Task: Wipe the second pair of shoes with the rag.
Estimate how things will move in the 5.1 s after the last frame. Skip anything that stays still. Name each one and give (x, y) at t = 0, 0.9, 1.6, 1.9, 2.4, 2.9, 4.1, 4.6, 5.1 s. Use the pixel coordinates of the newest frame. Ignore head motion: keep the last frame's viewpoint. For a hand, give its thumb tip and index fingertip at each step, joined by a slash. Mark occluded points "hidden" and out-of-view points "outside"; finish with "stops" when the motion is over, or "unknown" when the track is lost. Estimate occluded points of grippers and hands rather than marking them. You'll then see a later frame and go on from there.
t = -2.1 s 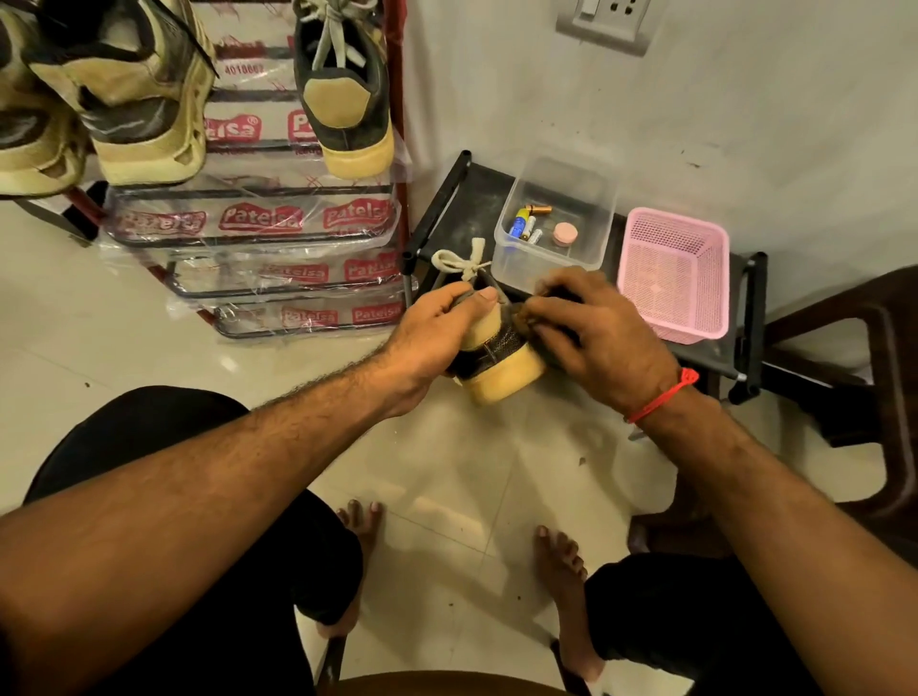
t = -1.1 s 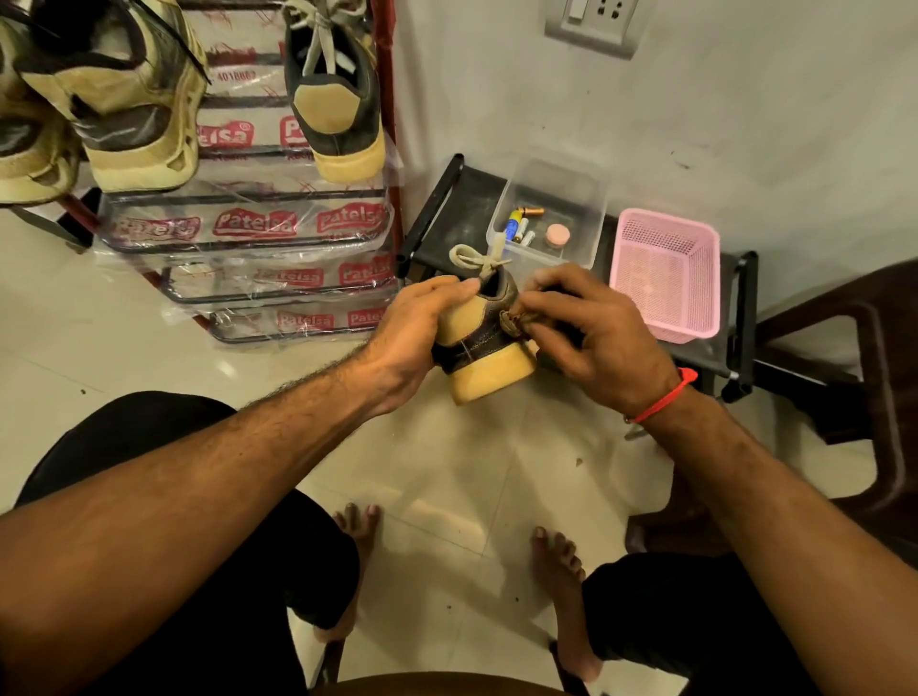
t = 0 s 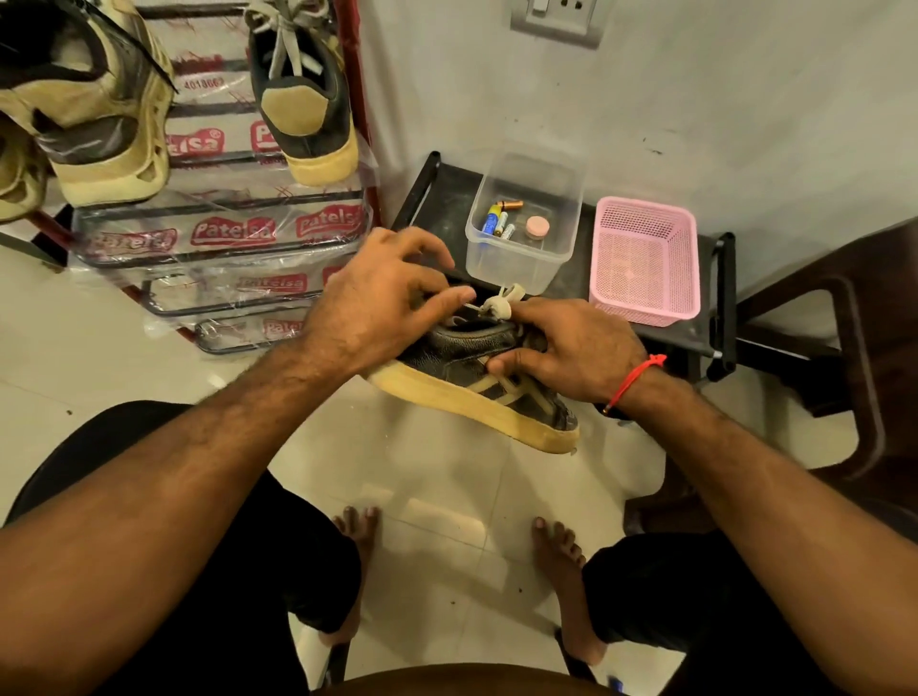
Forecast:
grey sneaker with tan stripes: (473, 379) (465, 391) (486, 308) (485, 347) (487, 306) (541, 261) (494, 313) (489, 372) (465, 348)
brown checked rag: (608, 408) (565, 391) (570, 347) (576, 362) (580, 339) (602, 315) (550, 244) (507, 287) (505, 292)
left hand: (476, 303)/(457, 307) (474, 282)/(430, 292) (511, 330)/(467, 234) (492, 282)/(461, 278) (484, 275)/(443, 229) (512, 365)/(491, 224) (505, 318)/(485, 231) (505, 326)/(489, 244) (469, 254)/(455, 194)
right hand: (484, 355)/(494, 320) (494, 370)/(470, 288) (520, 269)/(518, 241) (510, 292)/(507, 264) (545, 266)/(536, 235) (600, 244)/(593, 232) (525, 250)/(521, 218) (510, 283)/(498, 253) (494, 272)/(488, 236)

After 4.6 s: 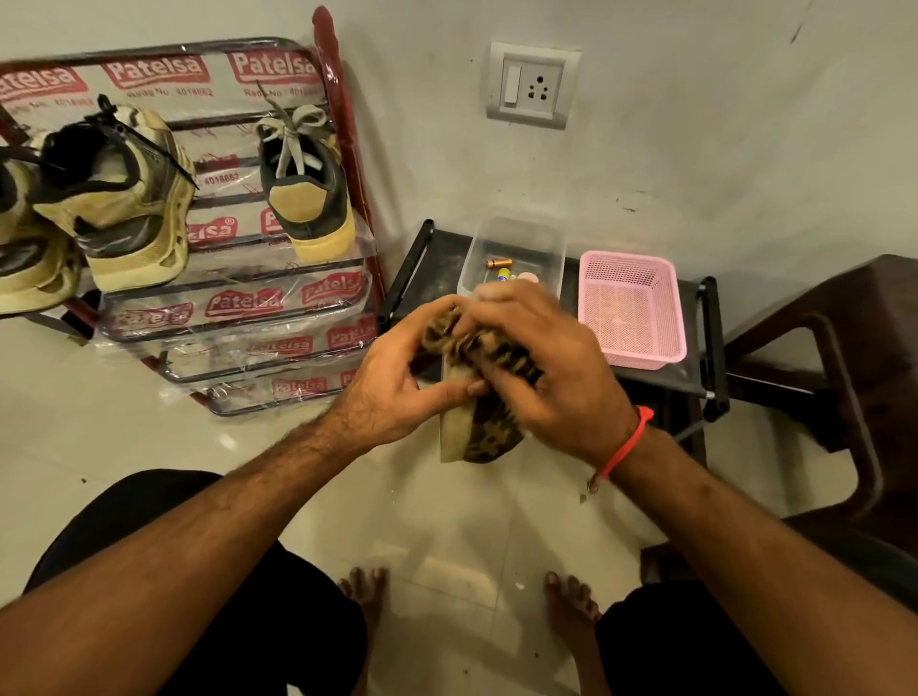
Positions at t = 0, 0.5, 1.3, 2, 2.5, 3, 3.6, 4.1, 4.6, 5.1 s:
grey sneaker with tan stripes: (475, 428) (450, 406) (474, 427) (474, 431) (471, 439) (451, 464) (447, 457) (434, 435) (429, 452) (439, 406)
brown checked rag: (485, 349) (480, 355) (484, 346) (518, 307) (544, 300) (447, 364) (453, 383) (524, 351) (523, 400) (542, 385)
left hand: (485, 384)/(470, 308) (446, 323)/(437, 267) (405, 296)/(445, 285) (445, 302)/(470, 289) (428, 300)/(467, 298) (413, 294)/(443, 329) (403, 282)/(442, 326) (403, 281)/(439, 286) (455, 332)/(459, 291) (452, 323)/(445, 266)
right hand: (487, 345)/(474, 319) (470, 337)/(462, 306) (479, 354)/(464, 322) (500, 321)/(492, 295) (523, 295)/(523, 267) (439, 404)/(422, 363) (452, 381)/(428, 365) (495, 349)/(487, 306) (476, 392)/(469, 345) (498, 331)/(500, 307)

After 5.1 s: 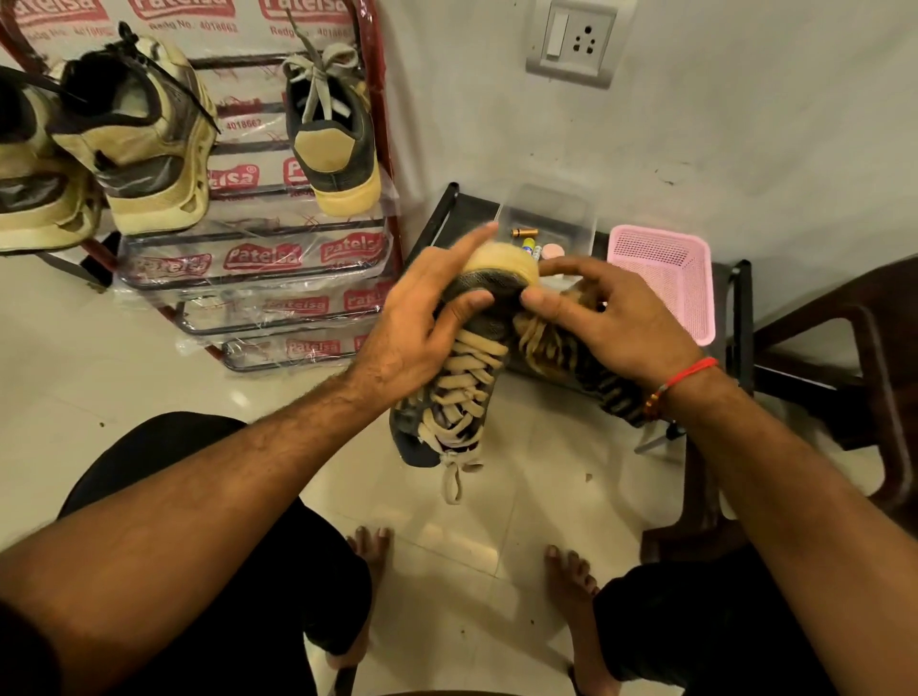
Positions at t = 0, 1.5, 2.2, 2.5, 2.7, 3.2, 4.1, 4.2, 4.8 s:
grey sneaker with tan stripes: (462, 370) (412, 418) (416, 411) (414, 392) (421, 381) (410, 398) (432, 374) (430, 383) (493, 298)
brown checked rag: (571, 356) (428, 395) (511, 378) (495, 423) (522, 419) (463, 391) (539, 401) (540, 411) (592, 378)
left hand: (481, 285)/(478, 225) (428, 256)/(449, 249) (424, 256)/(444, 249) (387, 246)/(405, 244) (386, 242)/(404, 240) (401, 251)/(420, 249) (365, 243)/(389, 250) (361, 249)/(385, 258) (421, 223)/(453, 242)
right hand: (530, 295)/(531, 272) (445, 388)/(424, 361) (481, 338)/(470, 312) (447, 402)/(434, 375) (475, 380)/(460, 354) (445, 397)/(426, 371) (469, 414)/(467, 329) (469, 441)/(454, 333) (576, 279)/(559, 263)

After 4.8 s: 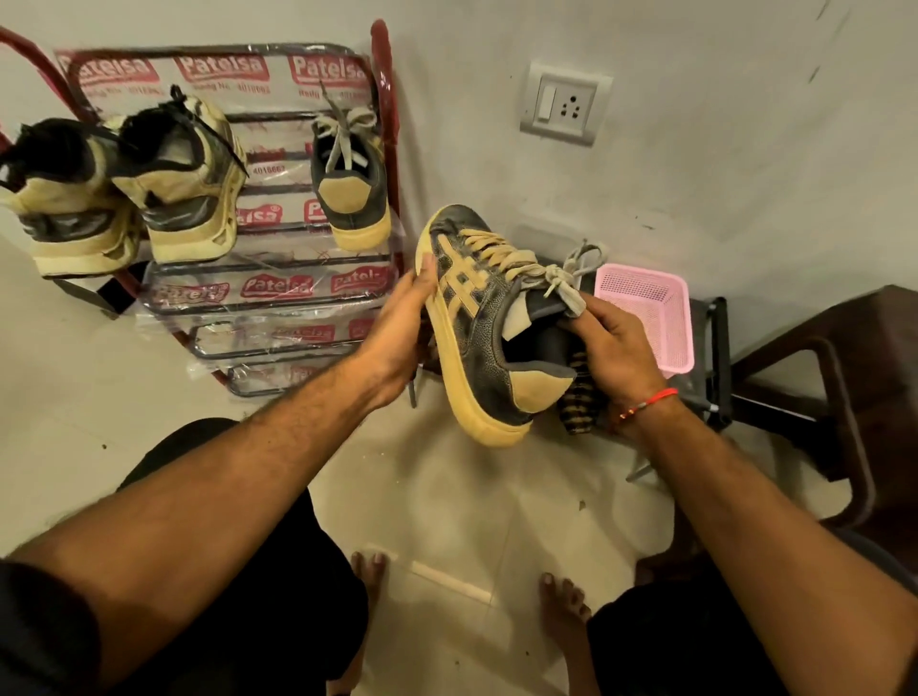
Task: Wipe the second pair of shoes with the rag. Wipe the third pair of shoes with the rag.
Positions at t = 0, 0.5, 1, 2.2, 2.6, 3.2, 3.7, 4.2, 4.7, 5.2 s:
grey sneaker with tan stripes: (491, 323) (453, 297) (454, 310) (475, 309) (451, 313) (194, 248) (248, 146) (274, 174) (269, 182) (269, 182)
chunky cream sneaker with black laces: (184, 181) (184, 181) (184, 181) (184, 181) (184, 181) (184, 181) (184, 181) (184, 181) (181, 187) (121, 165)
brown checked rag: (579, 395) (620, 301) (491, 324) (543, 405) (524, 393) (410, 275) (399, 264) (391, 265) (383, 275) (404, 274)
left hand: (430, 257)/(456, 273) (433, 258)/(428, 254) (432, 240)/(440, 243) (462, 274)/(428, 216) (433, 289)/(424, 272) (109, 207)/(123, 169) (215, 115)/(211, 99) (266, 159)/(237, 130) (210, 188)/(184, 179) (83, 75)/(75, 73)
right hand: (564, 307)/(549, 293) (595, 254)/(617, 216) (491, 336)/(479, 308) (518, 327)/(526, 355) (482, 318)/(501, 345) (411, 251)/(430, 213) (410, 248)/(403, 216) (401, 246)/(401, 215) (391, 254)/(393, 219) (414, 251)/(415, 214)

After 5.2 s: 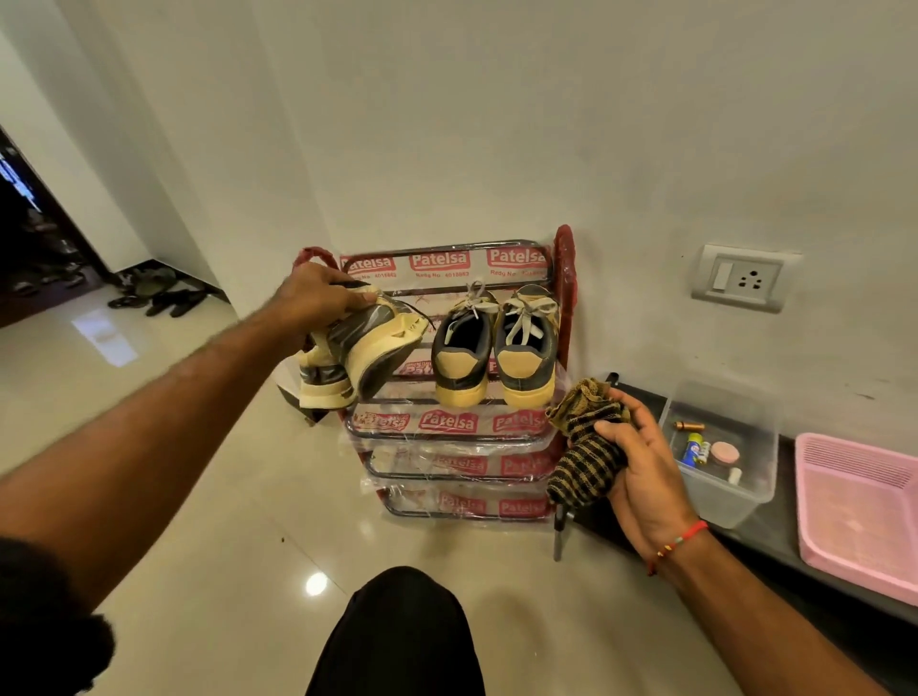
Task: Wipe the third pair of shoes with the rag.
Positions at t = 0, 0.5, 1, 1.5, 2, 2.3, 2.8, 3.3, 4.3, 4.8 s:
chunky cream sneaker with black laces: (376, 342) (517, 505) (692, 645) (691, 627) (687, 603) (681, 633) (648, 615) (652, 625) (640, 615) (644, 566)
brown checked rag: (587, 445) (715, 501) (775, 620) (701, 566) (744, 553) (678, 576) (672, 570) (679, 566) (659, 585) (706, 533)
left hand: (376, 293)/(368, 289) (517, 409)/(530, 430) (686, 560)/(688, 560) (671, 542)/(689, 549) (664, 523)/(676, 526) (657, 527)/(676, 538) (666, 544)/(697, 542) (671, 540)/(689, 535) (651, 520)/(665, 516) (615, 491)/(618, 475)
right hand: (599, 425)/(600, 390) (732, 470)/(716, 440) (775, 626)/(761, 524) (720, 625)/(689, 571) (744, 595)/(717, 558) (709, 601)/(688, 570) (691, 601)/(666, 563) (699, 602)/(675, 573) (684, 612)/(661, 572) (723, 552)/(716, 522)

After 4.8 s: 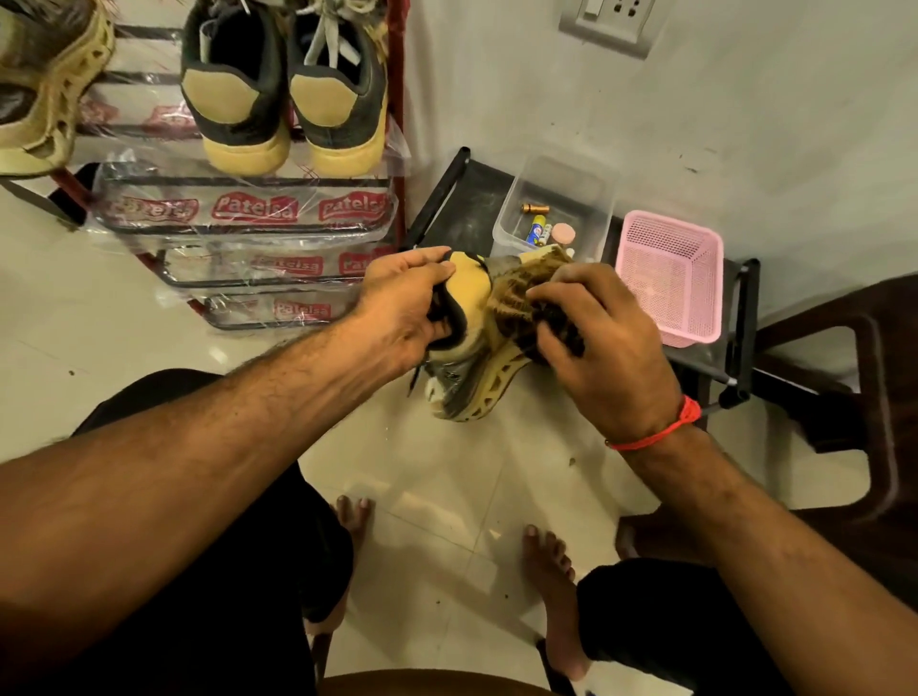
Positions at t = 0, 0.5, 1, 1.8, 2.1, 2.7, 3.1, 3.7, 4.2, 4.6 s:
chunky cream sneaker with black laces: (468, 342) (477, 343) (475, 345) (471, 356) (458, 338) (484, 356) (482, 357) (502, 381) (492, 360) (466, 367)
brown checked rag: (534, 301) (533, 303) (546, 331) (514, 321) (483, 364) (471, 363) (464, 368) (556, 296) (572, 317) (539, 343)
left hand: (448, 270)/(453, 253) (471, 281)/(480, 261) (478, 276)/(490, 255) (475, 291)/(492, 276) (470, 288)/(485, 269) (480, 299)/(504, 283) (479, 304)/(504, 289) (497, 313)/(518, 285) (483, 297)/(513, 268) (497, 312)/(505, 302)
right hand: (547, 318)/(544, 290) (519, 327)/(511, 304) (550, 309)/(538, 281) (505, 353)/(511, 292) (511, 376)/(491, 360) (497, 372)/(487, 361) (484, 374)/(473, 364) (542, 320)/(532, 304) (574, 325)/(562, 312) (535, 349)/(524, 335)

